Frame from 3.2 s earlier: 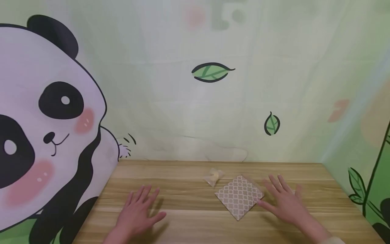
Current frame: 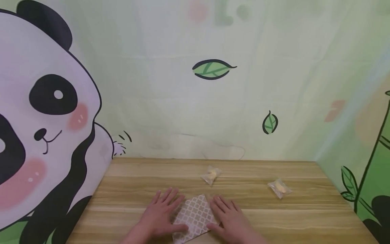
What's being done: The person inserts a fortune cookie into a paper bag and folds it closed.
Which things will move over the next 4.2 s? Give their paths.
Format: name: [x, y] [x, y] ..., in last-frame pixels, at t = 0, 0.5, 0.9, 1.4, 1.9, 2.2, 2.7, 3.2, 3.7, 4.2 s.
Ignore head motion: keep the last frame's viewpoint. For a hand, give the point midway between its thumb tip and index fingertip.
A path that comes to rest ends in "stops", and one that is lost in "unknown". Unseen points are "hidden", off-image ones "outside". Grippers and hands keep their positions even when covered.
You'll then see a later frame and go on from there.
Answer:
left hand: [185, 203] [197, 208] [197, 214] [196, 216] [199, 214] [201, 214] [200, 213] stops
right hand: [206, 205] [222, 199] [225, 203] [210, 212] [208, 213] [209, 213] [209, 212] [209, 212] [216, 188] [209, 171]

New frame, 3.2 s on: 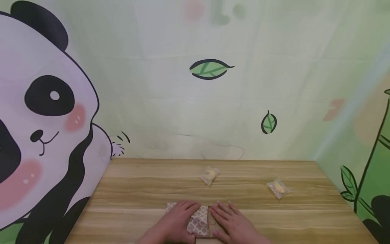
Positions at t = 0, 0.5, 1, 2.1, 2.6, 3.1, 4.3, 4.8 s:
wrapped fortune cookie: [210, 176] [210, 176] [208, 175] [221, 194] [224, 201] [224, 201] [219, 204] [217, 211]
right hand: [208, 212] [215, 189] [208, 172] [214, 190] [225, 195] [223, 190] [218, 192] [216, 201]

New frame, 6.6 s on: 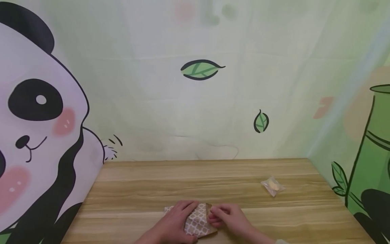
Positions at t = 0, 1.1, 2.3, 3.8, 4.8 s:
wrapped fortune cookie: [273, 186] [271, 184] [262, 189] [254, 196] [247, 196]
right hand: [207, 203] [257, 185] [254, 181] [250, 184] [241, 187]

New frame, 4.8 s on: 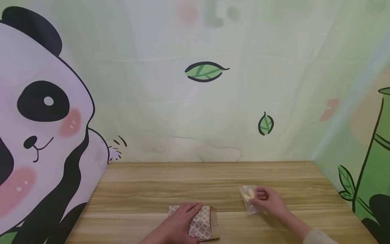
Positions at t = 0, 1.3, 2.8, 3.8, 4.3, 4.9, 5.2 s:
patterned paper bag: [194, 222] [195, 221] [196, 222] [197, 221] [197, 220] [203, 213] [207, 212]
wrapped fortune cookie: [251, 199] [221, 216] [214, 218] hidden hidden hidden hidden
left hand: [199, 213] [200, 212] [201, 214] [203, 212] [203, 212] [204, 203] [207, 201]
right hand: [245, 189] [221, 207] [213, 208] [213, 205] [212, 204] [217, 202] [216, 198]

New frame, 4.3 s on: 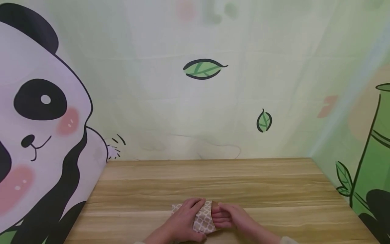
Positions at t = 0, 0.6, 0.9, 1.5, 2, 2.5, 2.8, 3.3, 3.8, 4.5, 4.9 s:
patterned paper bag: [197, 218] [202, 210] [206, 210] [215, 213] [217, 218] [216, 216] [214, 216] [218, 214] [218, 216] [218, 219] [217, 220]
left hand: [203, 209] [203, 201] [206, 198] [204, 189] [207, 191] [204, 189] [204, 187] [202, 189] [204, 192] [201, 193] [200, 193]
right hand: [211, 201] [216, 199] [215, 195] [221, 187] [219, 187] [228, 193] stops

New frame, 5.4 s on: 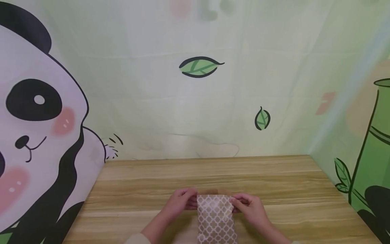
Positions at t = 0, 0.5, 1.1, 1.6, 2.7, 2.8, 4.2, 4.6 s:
left hand: [197, 187] [200, 191] [198, 194] [199, 194] [203, 195] [202, 195] [203, 194] [205, 196]
right hand: [226, 194] [225, 194] [225, 194] [220, 184] [210, 192] [211, 192] [216, 196] [219, 196]

